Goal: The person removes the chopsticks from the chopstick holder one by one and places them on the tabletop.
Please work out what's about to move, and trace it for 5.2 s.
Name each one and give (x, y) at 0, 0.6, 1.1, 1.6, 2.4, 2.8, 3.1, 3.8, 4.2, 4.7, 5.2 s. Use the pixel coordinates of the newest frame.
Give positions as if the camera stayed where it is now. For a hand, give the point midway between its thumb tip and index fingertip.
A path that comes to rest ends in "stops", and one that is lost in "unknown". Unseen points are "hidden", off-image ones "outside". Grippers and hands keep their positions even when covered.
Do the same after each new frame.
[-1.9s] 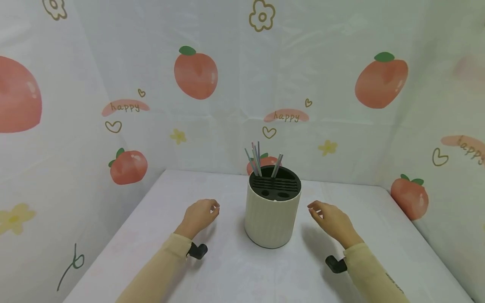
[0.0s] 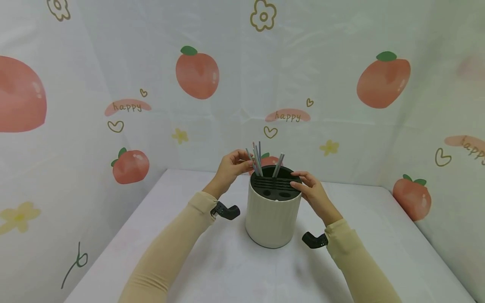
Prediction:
light blue chopstick: (252, 162) (253, 151) (217, 146) (219, 223) (221, 234) stops
pink chopstick: hidden hidden hidden hidden hidden hidden hidden (256, 160) (256, 160) (256, 160) (251, 146)
left hand: (249, 162) (247, 140) (206, 115) (221, 192) (224, 210) (225, 211) (225, 210) (236, 154) (250, 155) (253, 160) (245, 136)

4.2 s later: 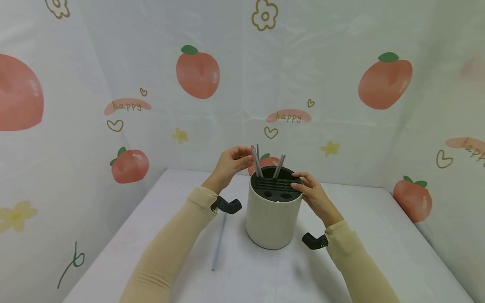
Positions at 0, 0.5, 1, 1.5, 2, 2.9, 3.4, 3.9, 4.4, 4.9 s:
pink chopstick: (257, 161) (257, 160) (251, 147) (213, 126) (208, 213) (210, 234) stops
left hand: (251, 156) (254, 161) (245, 137) (202, 103) (209, 183) (215, 214) (215, 215) (217, 192) (246, 156) (252, 161)

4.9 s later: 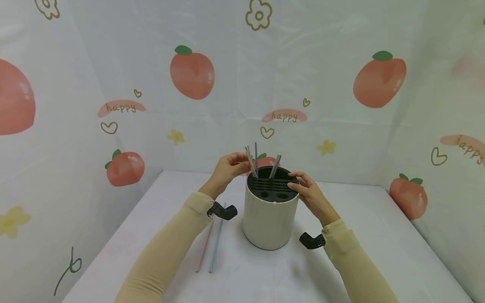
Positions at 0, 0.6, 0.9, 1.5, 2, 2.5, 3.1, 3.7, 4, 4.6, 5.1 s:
blue chopstick: (251, 162) (250, 159) (237, 140) (201, 190) (199, 234) stops
left hand: (248, 162) (247, 157) (224, 123) (199, 162) (205, 210) (207, 214) (207, 215) (213, 181) (231, 160) (246, 162) (249, 164)

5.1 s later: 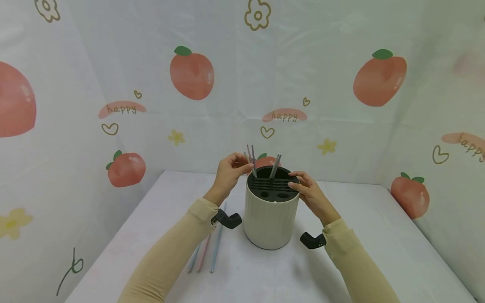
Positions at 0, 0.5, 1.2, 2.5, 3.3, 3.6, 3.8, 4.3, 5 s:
pale green chopstick: (250, 164) (242, 148) (198, 190) (191, 242) stops
pink chopstick: (251, 160) (251, 160) (251, 160) (251, 160) (251, 160) (251, 160) (251, 160) (251, 161) (239, 144)
left hand: (249, 164) (234, 134) (196, 159) (200, 217) (204, 192) (222, 160) (236, 155) (250, 164) (233, 133)

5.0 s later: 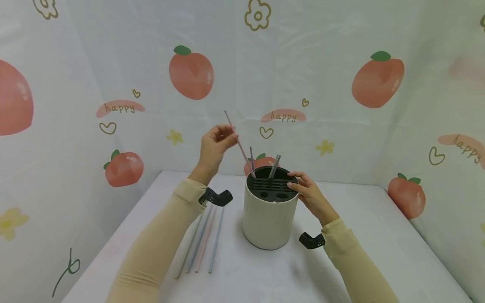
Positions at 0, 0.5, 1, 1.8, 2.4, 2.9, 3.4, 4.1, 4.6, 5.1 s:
pink chopstick: (239, 144) (195, 159) (181, 229) (185, 238) stops
purple chopstick: (252, 162) (252, 162) (252, 162) (252, 162) (252, 162) (252, 162) (252, 162) (252, 163) (215, 133) (190, 195)
left hand: (233, 133) (186, 134) (187, 201) (191, 218) (192, 219) (203, 177) (243, 165) (250, 167) (205, 116) (190, 173)

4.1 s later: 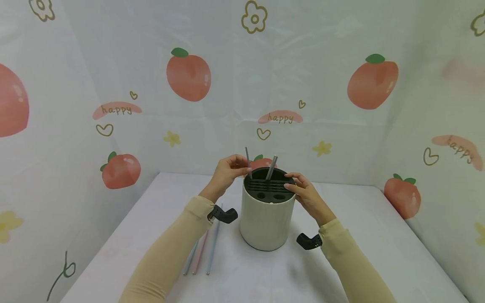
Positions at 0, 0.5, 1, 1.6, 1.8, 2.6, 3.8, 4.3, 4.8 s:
purple chopstick: (249, 163) (212, 134) (187, 196) (178, 233) (179, 234) (180, 236) hidden hidden (180, 236)
pale green chopstick: (271, 167) (271, 167) (271, 167) (271, 167) (271, 167) (271, 167) (271, 167) (270, 167) (252, 142)
left hand: (247, 167) (202, 117) (188, 174) (183, 214) (184, 217) (185, 219) (257, 162) (269, 172) (247, 130)

